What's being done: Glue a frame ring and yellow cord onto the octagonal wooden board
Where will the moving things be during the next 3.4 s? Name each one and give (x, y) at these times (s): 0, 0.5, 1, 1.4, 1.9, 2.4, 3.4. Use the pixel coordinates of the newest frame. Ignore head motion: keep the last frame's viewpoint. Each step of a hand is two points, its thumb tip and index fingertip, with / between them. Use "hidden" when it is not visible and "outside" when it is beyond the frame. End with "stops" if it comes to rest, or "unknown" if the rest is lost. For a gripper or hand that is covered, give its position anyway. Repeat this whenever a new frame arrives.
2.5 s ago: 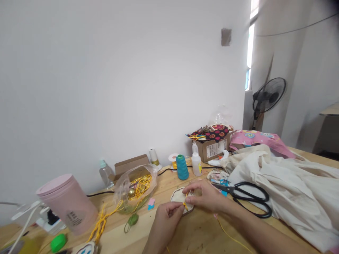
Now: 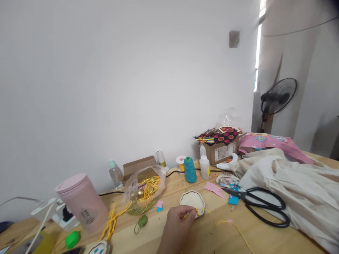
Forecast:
left hand: (196, 209)/(201, 212) (196, 211)/(201, 212) (193, 208)/(198, 215) (193, 206)/(198, 205) (196, 207)/(198, 205) (197, 207)/(197, 208) (198, 208)/(199, 212)

